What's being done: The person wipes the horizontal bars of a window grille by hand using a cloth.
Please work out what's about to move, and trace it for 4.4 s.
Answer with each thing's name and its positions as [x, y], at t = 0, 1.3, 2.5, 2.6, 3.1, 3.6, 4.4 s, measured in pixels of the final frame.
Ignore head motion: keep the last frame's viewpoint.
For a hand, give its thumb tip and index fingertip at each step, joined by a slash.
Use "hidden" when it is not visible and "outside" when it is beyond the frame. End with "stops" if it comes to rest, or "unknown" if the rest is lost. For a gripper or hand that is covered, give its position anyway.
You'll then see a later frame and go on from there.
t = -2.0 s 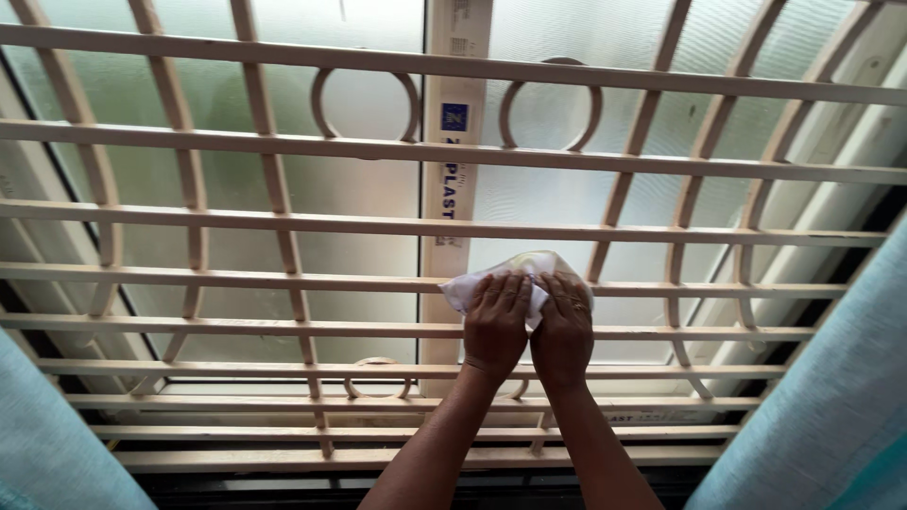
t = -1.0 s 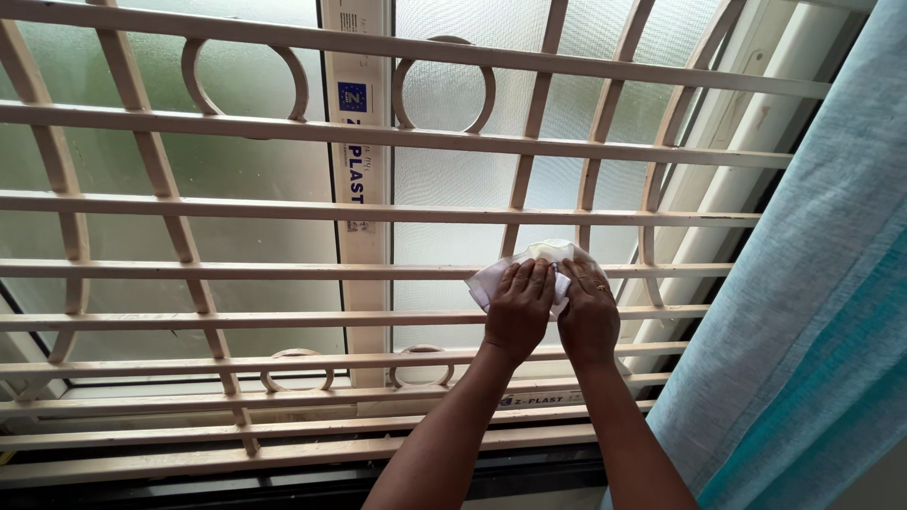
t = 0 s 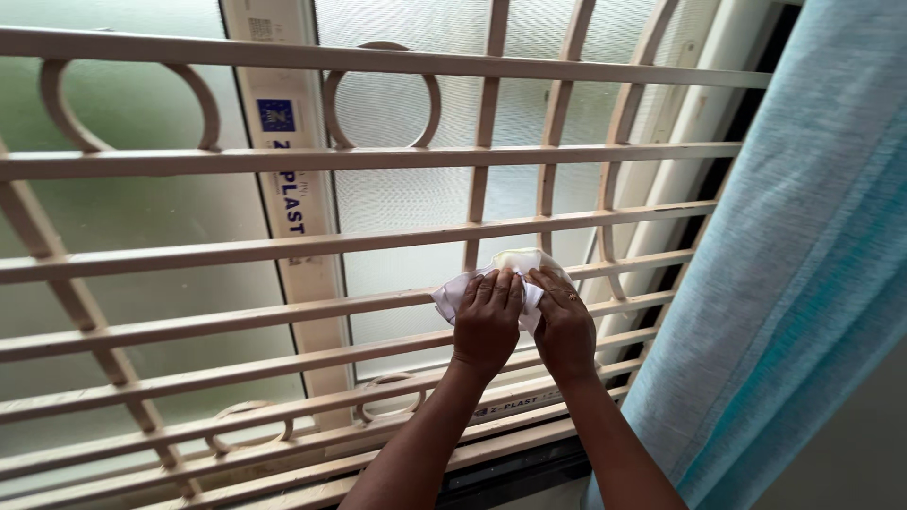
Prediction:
white cloth with purple stripes: [507, 285] [582, 277] [596, 275] [599, 275] [668, 246] [645, 225] [609, 220]
left hand: [514, 301]/[514, 278] [596, 298]/[598, 273] [603, 292]/[611, 270] [608, 290]/[613, 267] [701, 259]/[703, 237] [656, 234]/[659, 209] [625, 231]/[627, 208]
right hand: [536, 303]/[531, 283] [611, 285]/[606, 269] [629, 286]/[620, 268] [638, 285]/[623, 269] [723, 259]/[712, 244] [685, 233]/[676, 213] [646, 225]/[642, 208]

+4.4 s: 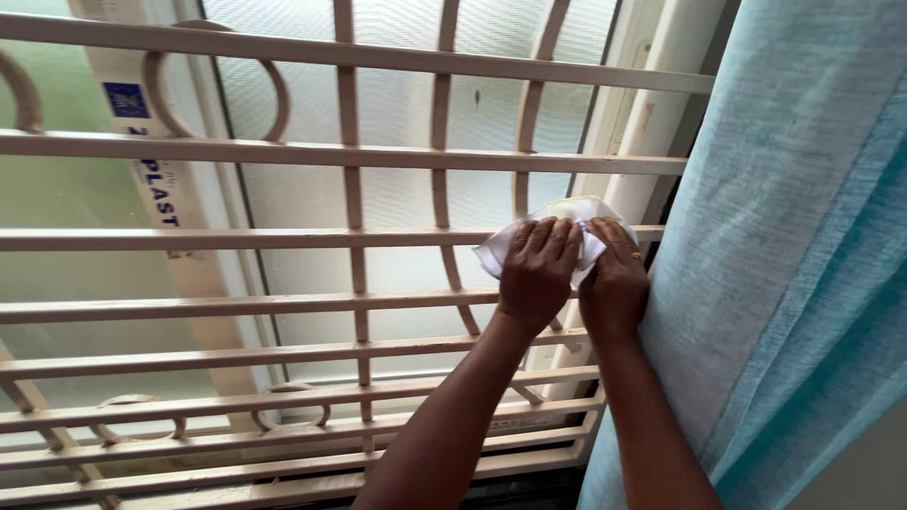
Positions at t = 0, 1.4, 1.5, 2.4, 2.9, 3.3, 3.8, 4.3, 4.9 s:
white cloth with purple stripes: [556, 237] [430, 245] [411, 243] [364, 243] [359, 236] [310, 234] [281, 241] [318, 240] [344, 233]
left hand: [572, 249]/[574, 225] [437, 258]/[439, 229] [418, 255]/[419, 226] [370, 253]/[365, 222] [366, 243]/[360, 213] [317, 236]/[312, 208] [286, 249]/[281, 220] [324, 245]/[323, 216] [340, 238]/[346, 212]
right hand: [592, 245]/[588, 227] [468, 256]/[458, 233] [443, 252]/[439, 234] [395, 250]/[391, 229] [393, 243]/[386, 230] [340, 241]/[341, 224] [315, 244]/[314, 233] [345, 239]/[348, 226] [374, 237]/[375, 219]

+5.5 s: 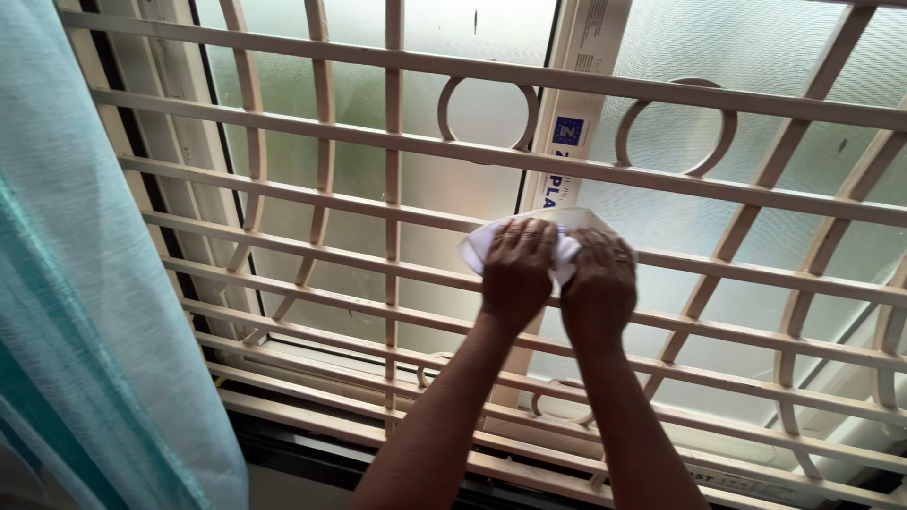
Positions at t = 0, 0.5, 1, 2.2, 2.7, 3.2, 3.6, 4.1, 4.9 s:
white cloth with purple stripes: [547, 244] [538, 250] [540, 247] [456, 231] [417, 222] [428, 226] [463, 229] [469, 228] [405, 227]
left hand: [548, 251]/[551, 223] [543, 257]/[547, 230] [536, 255]/[545, 227] [450, 247]/[461, 216] [414, 233]/[422, 203] [429, 228]/[430, 203] [460, 231]/[462, 206] [463, 236]/[470, 208] [406, 235]/[412, 208]
right hand: [570, 248]/[575, 235] [564, 253]/[571, 238] [559, 250]/[571, 235] [483, 251]/[476, 225] [444, 240]/[436, 213] [449, 239]/[448, 216] [485, 237]/[486, 217] [492, 239]/[495, 217] [432, 239]/[428, 218]

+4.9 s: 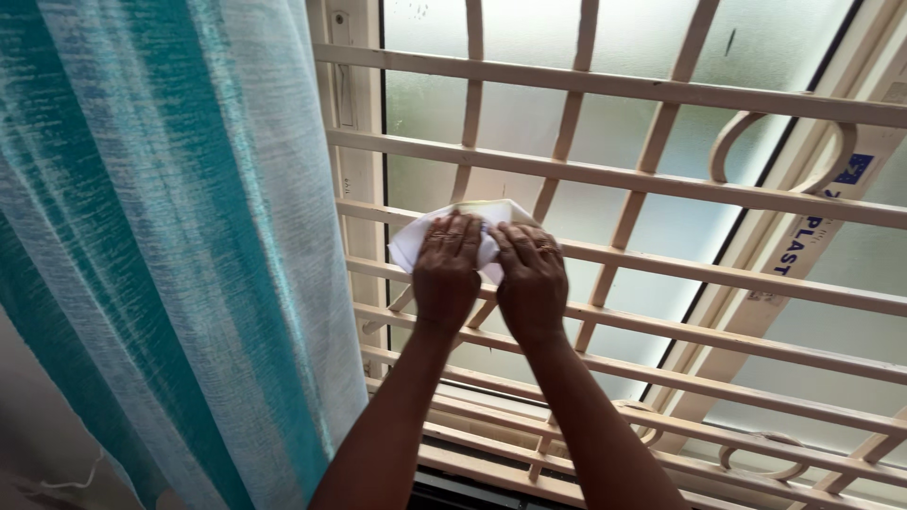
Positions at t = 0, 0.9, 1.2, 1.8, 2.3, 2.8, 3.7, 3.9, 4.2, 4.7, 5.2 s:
white cloth with purple stripes: [472, 238] [396, 222] [403, 224] [349, 232] [409, 268] [438, 282] [467, 294] [492, 302] [499, 307] [527, 317] [583, 326]
left hand: [472, 247]/[479, 219] [373, 233]/[386, 202] [386, 228]/[388, 202] [325, 256]/[335, 222] [395, 277]/[404, 251] [434, 294]/[444, 266] [476, 312]/[480, 279] [504, 316]/[509, 282] [506, 322]/[513, 288] [548, 331]/[550, 295] [595, 342]/[599, 311]
right hand: [500, 250]/[496, 229] [416, 237]/[404, 214] [421, 237]/[413, 216] [365, 257]/[353, 238] [431, 285]/[418, 265] [465, 295]/[456, 277] [506, 308]/[493, 301] [539, 314]/[524, 306] [541, 322]/[529, 314] [565, 325]/[564, 323] [615, 328]/[614, 313]

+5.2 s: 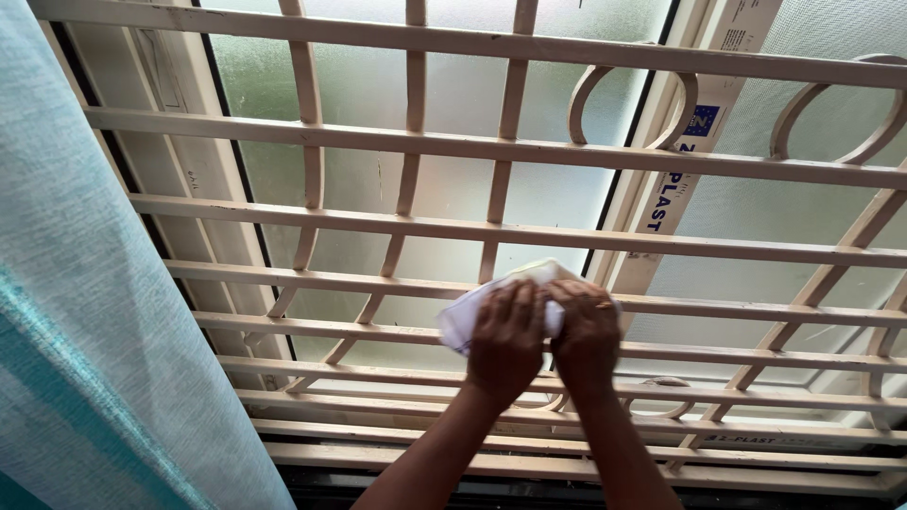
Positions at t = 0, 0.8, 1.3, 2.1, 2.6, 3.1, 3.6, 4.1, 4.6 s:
white cloth with purple stripes: [523, 302] [585, 300] [533, 300] [599, 301] [569, 299] [522, 297] [530, 292] [565, 296] [605, 296]
left hand: [536, 315]/[536, 286] [602, 310]/[604, 280] [551, 305]/[547, 279] [618, 310]/[616, 283] [590, 309]/[588, 281] [540, 298]/[538, 276] [548, 298]/[544, 274] [576, 311]/[578, 284] [619, 309]/[626, 283]
right hand: [552, 301]/[551, 286] [621, 301]/[621, 288] [571, 299]/[567, 286] [656, 306]/[635, 290] [622, 310]/[605, 294] [572, 304]/[563, 290] [580, 299]/[573, 279] [618, 309]/[606, 289] [657, 310]/[641, 288]

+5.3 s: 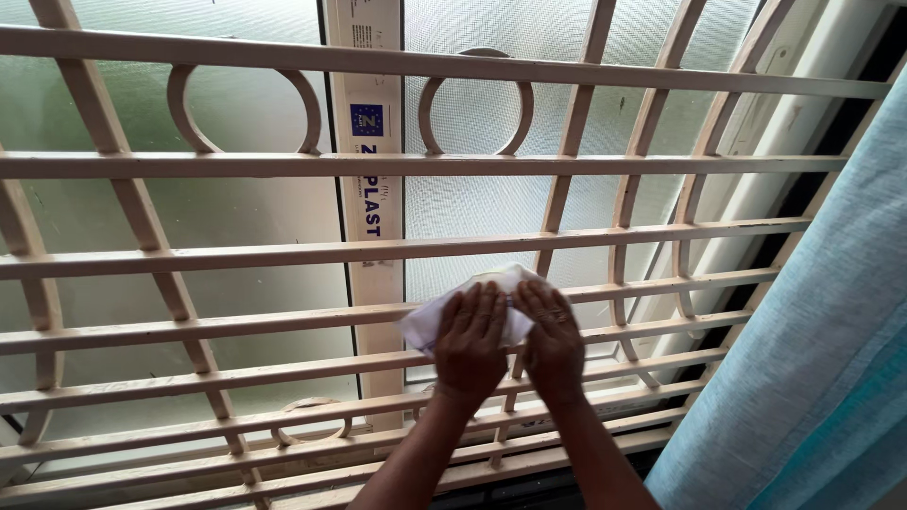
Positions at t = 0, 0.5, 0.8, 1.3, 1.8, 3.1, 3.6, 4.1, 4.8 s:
white cloth with purple stripes: [485, 307] [532, 308] [574, 304] [623, 300] [644, 297] [676, 300] [701, 292] outside outside
left hand: [501, 318]/[503, 291] [540, 327]/[550, 297] [591, 318]/[598, 290] [637, 315]/[644, 285] [671, 310]/[676, 282] [695, 311]/[708, 282] [724, 304]/[734, 280] outside outside
right hand: [535, 315]/[514, 297] [566, 312]/[559, 292] [604, 304]/[606, 288] [643, 297]/[651, 282] [677, 290]/[683, 276] [714, 290]/[718, 281] [743, 284]/[745, 276] outside [751, 3]/outside

